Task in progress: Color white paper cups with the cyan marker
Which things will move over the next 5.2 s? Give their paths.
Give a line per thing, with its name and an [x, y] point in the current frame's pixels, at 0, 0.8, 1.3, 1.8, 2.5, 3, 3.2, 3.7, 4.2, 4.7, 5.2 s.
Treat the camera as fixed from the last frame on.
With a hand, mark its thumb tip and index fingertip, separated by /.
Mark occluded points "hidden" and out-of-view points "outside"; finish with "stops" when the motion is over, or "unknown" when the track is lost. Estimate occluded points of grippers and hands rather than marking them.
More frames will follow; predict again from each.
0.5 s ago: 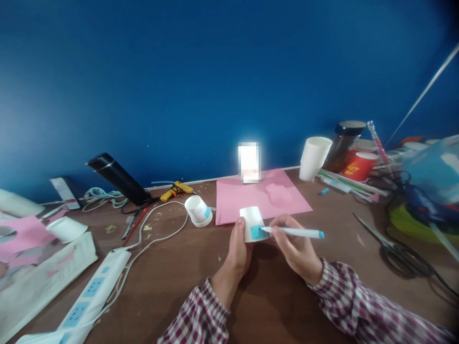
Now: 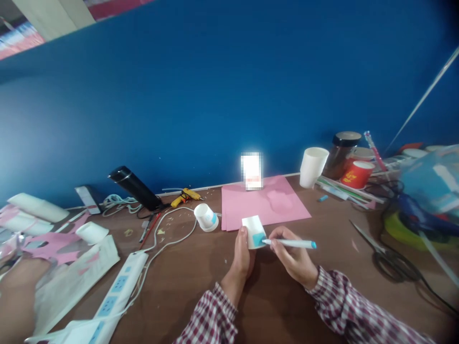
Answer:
cyan marker with white barrel: [290, 244] [288, 246] [290, 243] [291, 244] [289, 226] [289, 228] [288, 229] stops
right hand: [271, 237]/[271, 242] [271, 240]/[270, 243] [271, 237]/[270, 241] [273, 239]/[272, 242] [272, 219]/[271, 221] [273, 224]/[271, 228] [272, 225]/[271, 227] [273, 224]/[271, 226] [272, 225]/[270, 227] [270, 226]/[270, 229] [270, 227]/[269, 231]

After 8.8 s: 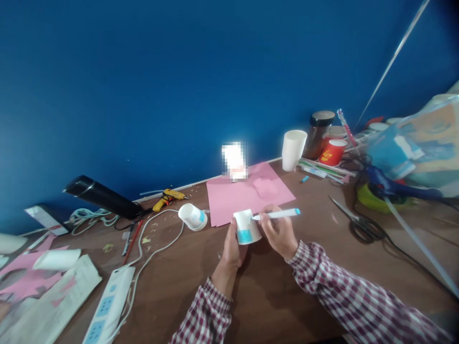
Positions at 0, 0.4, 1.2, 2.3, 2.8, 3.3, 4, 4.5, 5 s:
white paper cup with cyan patch: [246, 226] [246, 226] [246, 227] [246, 227] [245, 226] [243, 218] [243, 215] [248, 216] [249, 216]
left hand: [235, 216]/[249, 213] [235, 216]/[250, 214] [236, 216]/[250, 213] [235, 216]/[248, 213] [233, 217]/[247, 213] [234, 217]/[245, 212] [243, 219]/[243, 211] [251, 222]/[248, 214] [253, 222]/[248, 214]

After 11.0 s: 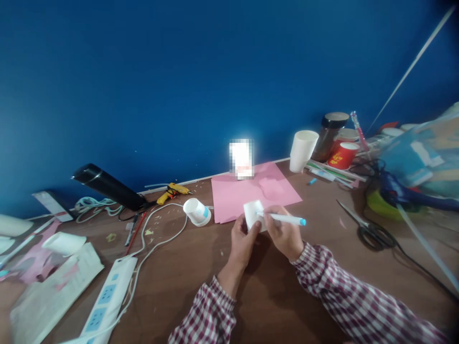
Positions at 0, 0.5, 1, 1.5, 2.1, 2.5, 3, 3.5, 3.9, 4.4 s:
white paper cup with cyan patch: [255, 216] [255, 216] [255, 215] [255, 216] [254, 216] [254, 215] [246, 209] [247, 211] [250, 212] [260, 202]
cyan marker with white barrel: [282, 218] [285, 217] [286, 216] [284, 218] [282, 219] [285, 217] [286, 217] [270, 225] [274, 227] [283, 221]
left hand: [258, 221]/[255, 213] [258, 221]/[254, 213] [258, 221]/[255, 213] [258, 222]/[255, 213] [258, 221]/[255, 214] [257, 221]/[253, 214] [236, 212]/[245, 209] [234, 212]/[242, 207] [238, 216]/[245, 210] [240, 221]/[249, 221]
right hand: [267, 214]/[265, 215] [269, 213]/[267, 213] [269, 212]/[268, 212] [268, 213]/[266, 214] [266, 216]/[265, 218] [268, 214]/[267, 216] [272, 209]/[269, 201] [260, 221]/[260, 207] [263, 220]/[263, 211] [269, 215]/[273, 204]

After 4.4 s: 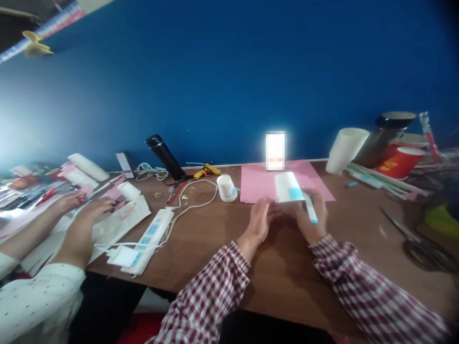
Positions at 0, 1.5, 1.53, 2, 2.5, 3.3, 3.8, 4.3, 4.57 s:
white paper cup with cyan patch: [288, 187] [271, 184] [271, 184] [286, 189] [283, 191] [281, 190] [270, 187] [273, 185] [275, 184]
cyan marker with white barrel: [311, 208] hidden hidden hidden [308, 204] [304, 202] [300, 202] [297, 204] [295, 205]
left hand: [267, 197]/[275, 202] [276, 194]/[279, 204] [276, 194]/[279, 204] [289, 204]/[293, 208] [289, 205]/[296, 207] [288, 202]/[293, 201] [278, 197]/[280, 195] [276, 196]/[276, 196] [274, 196]/[271, 197]

